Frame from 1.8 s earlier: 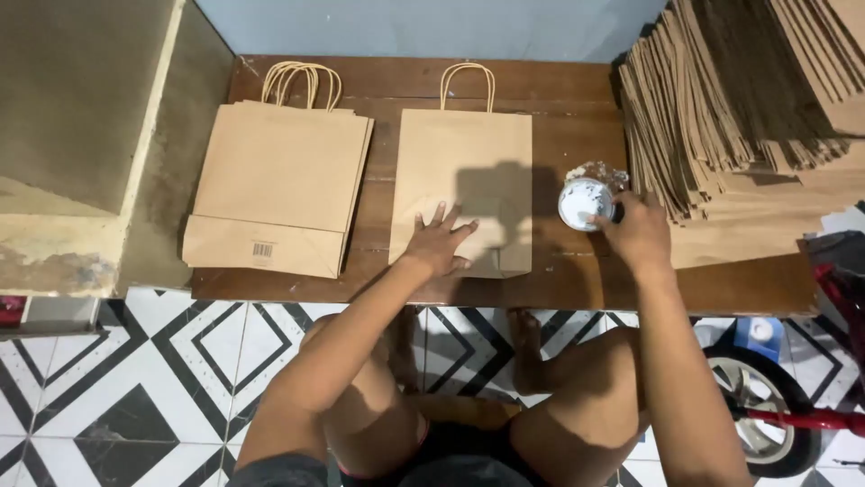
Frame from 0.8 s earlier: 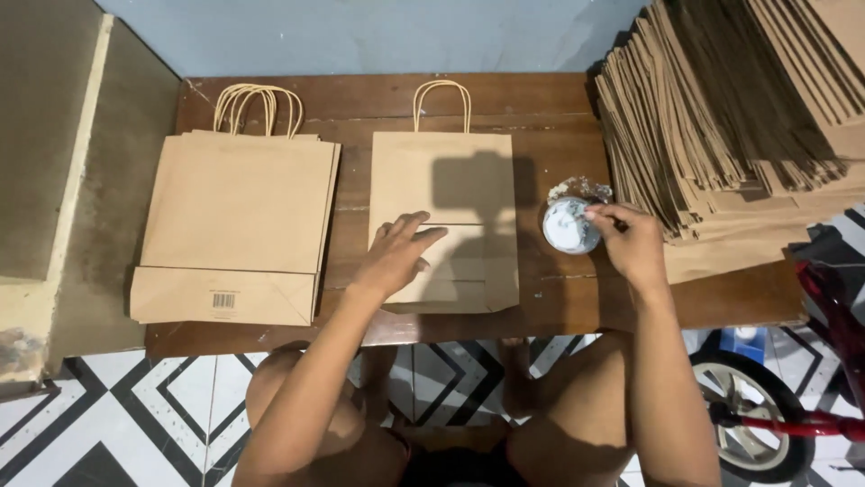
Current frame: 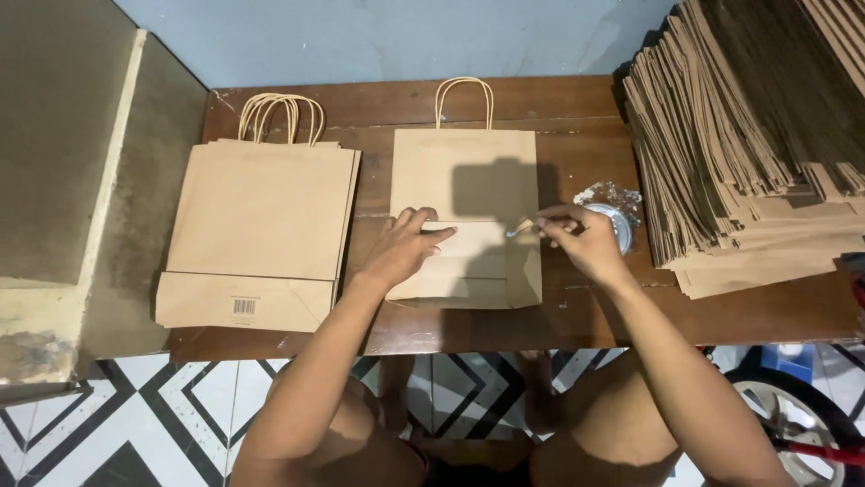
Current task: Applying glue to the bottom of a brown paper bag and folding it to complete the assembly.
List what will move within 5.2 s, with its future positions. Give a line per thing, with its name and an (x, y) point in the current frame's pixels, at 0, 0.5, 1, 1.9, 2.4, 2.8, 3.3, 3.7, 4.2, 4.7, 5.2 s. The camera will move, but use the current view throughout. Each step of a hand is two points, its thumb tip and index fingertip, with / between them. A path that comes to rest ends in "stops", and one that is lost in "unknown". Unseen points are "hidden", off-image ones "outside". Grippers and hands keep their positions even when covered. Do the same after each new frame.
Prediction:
thin glue applicator stick: (528, 226) (529, 233) (527, 233) (539, 239) (525, 237) (519, 241) (524, 238) (524, 240) (527, 243) (531, 244) (534, 245)
left hand: (436, 253)/(452, 237) (432, 262)/(443, 236) (425, 265)/(440, 233) (445, 276)/(451, 219) (443, 292)/(450, 225) (444, 291)/(451, 232) (442, 291)/(451, 234) (444, 292)/(453, 231) (444, 291)/(453, 226) stops
right hand: (543, 228)/(540, 215) (541, 235)/(542, 227) (536, 237)/(539, 228) (541, 244)/(541, 229) (533, 244)/(537, 236) (528, 247)/(530, 242) (530, 241)/(531, 232) (531, 244)/(527, 236) (539, 245)/(533, 239) (541, 247)/(538, 244) (548, 247)/(542, 245)

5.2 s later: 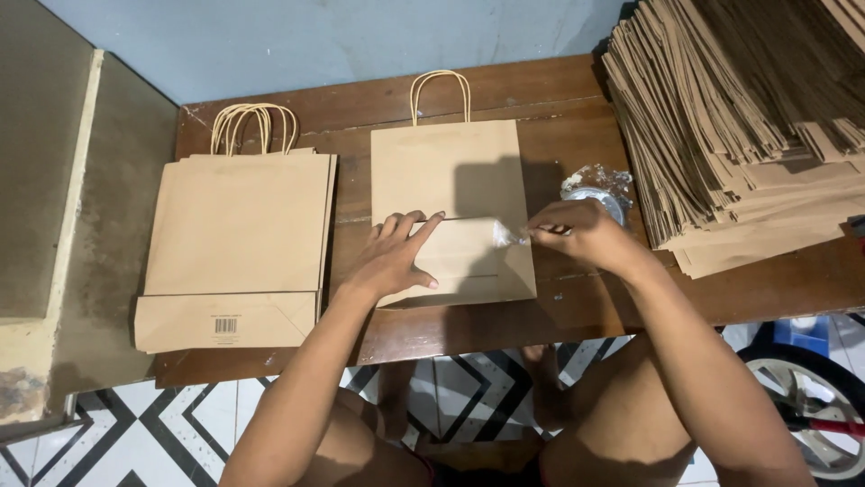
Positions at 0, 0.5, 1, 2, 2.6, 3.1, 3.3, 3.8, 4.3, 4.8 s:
right hand: (536, 235)/(530, 233) (537, 235)/(533, 233) (532, 239)/(525, 233) (543, 234)/(537, 228) (542, 237)/(536, 234) (531, 223)/(524, 215) (526, 233)/(523, 224) (524, 223)/(516, 216) (531, 235)/(520, 227) (549, 233)/(543, 229)

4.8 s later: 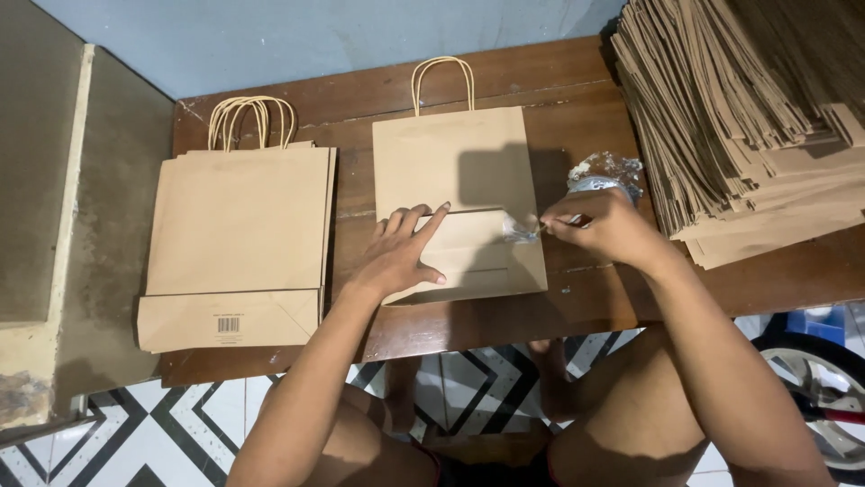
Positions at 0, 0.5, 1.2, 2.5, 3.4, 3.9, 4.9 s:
thin glue applicator stick: (539, 227) (546, 232) (548, 236) (601, 193) (611, 190) (416, 250) (413, 256)
left hand: (444, 281)/(445, 211) (444, 281)/(445, 207) (444, 284)/(446, 209) (396, 257)/(412, 233) (389, 271)/(400, 240) (397, 275)/(403, 237) (406, 276)/(396, 243)
right hand: (555, 226)/(548, 222) (558, 231)/(554, 224) (556, 232)/(555, 226) (598, 197)/(604, 200) (623, 186)/(618, 177) (424, 249)/(430, 243) (420, 262)/(419, 251)

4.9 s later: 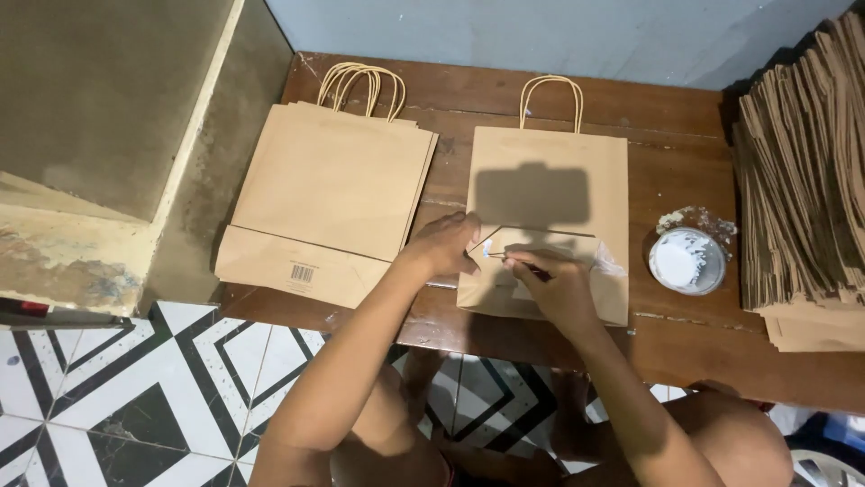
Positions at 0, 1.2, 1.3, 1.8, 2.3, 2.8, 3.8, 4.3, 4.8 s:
thin glue applicator stick: (503, 256) (499, 253) (502, 249) (695, 224) (695, 253) (701, 249) (516, 249) (520, 239) (511, 250)
left hand: (474, 273)/(472, 239) (485, 312)/(468, 250) (486, 312)/(467, 250) (489, 315)/(464, 253) (491, 317)/(466, 255) (494, 315)/(479, 259) (487, 332)/(489, 277) stops
right hand: (509, 263)/(509, 252) (500, 265)/(504, 262) (506, 261)/(509, 258) (715, 233)/(720, 218) (702, 262)/(700, 252) (711, 257)/(715, 245) (531, 266)/(528, 255) (528, 254)/(525, 242) (523, 263)/(516, 260)

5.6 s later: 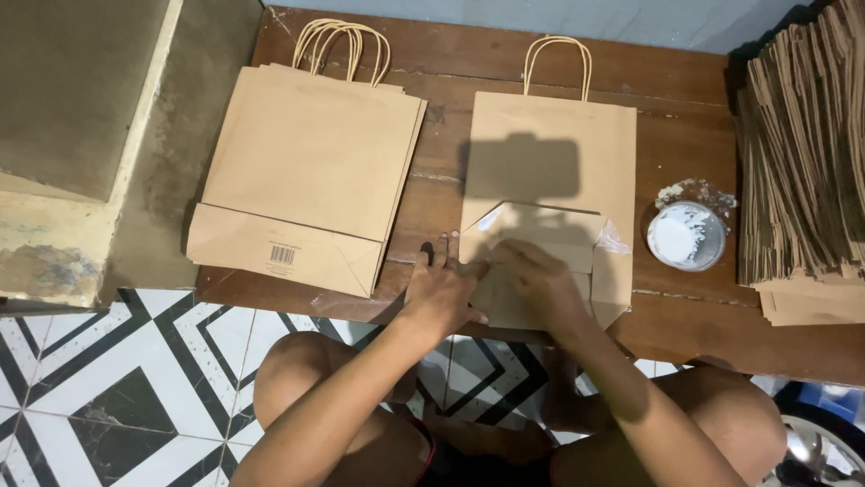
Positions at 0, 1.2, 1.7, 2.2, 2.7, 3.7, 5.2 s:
thin glue applicator stick: (491, 248) (486, 249) (497, 244) (508, 242) (514, 233) (508, 245) (519, 221)
right hand: (503, 263)/(496, 253) (499, 265)/(489, 251) (516, 259)/(510, 246) (519, 253)/(513, 241) (528, 248)/(522, 235) (521, 257)/(515, 244) (528, 237)/(523, 227)

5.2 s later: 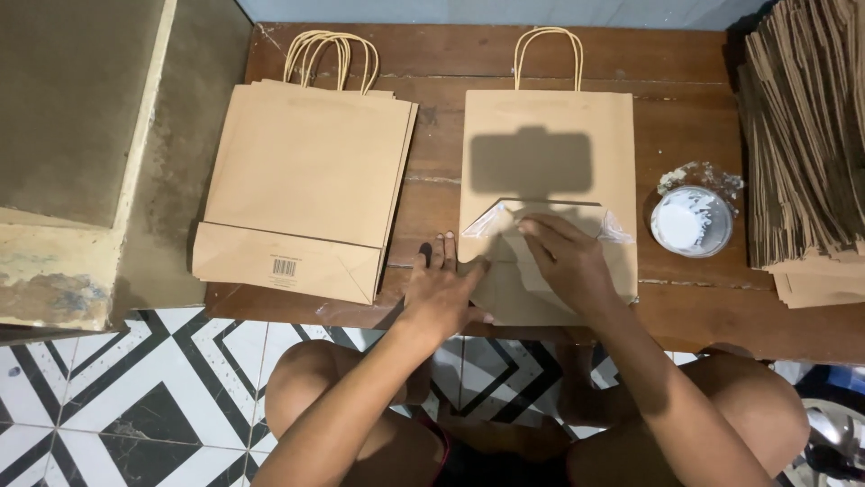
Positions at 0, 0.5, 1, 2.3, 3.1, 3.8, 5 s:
thin glue applicator stick: (515, 218) (486, 243) (492, 242) (510, 241) (714, 229) (733, 251) (726, 257)
left hand: (489, 318)/(485, 262) (493, 320)/(490, 260) (495, 323)/(488, 264) (490, 309)/(485, 268) (471, 277)/(478, 204) (466, 271)/(472, 222) (488, 287)/(491, 247)
right hand: (526, 233)/(519, 223) (497, 257)/(490, 246) (505, 255)/(499, 243) (525, 260)/(518, 249) (726, 245)/(726, 227) (732, 275)/(752, 247) (605, 277)/(592, 247)

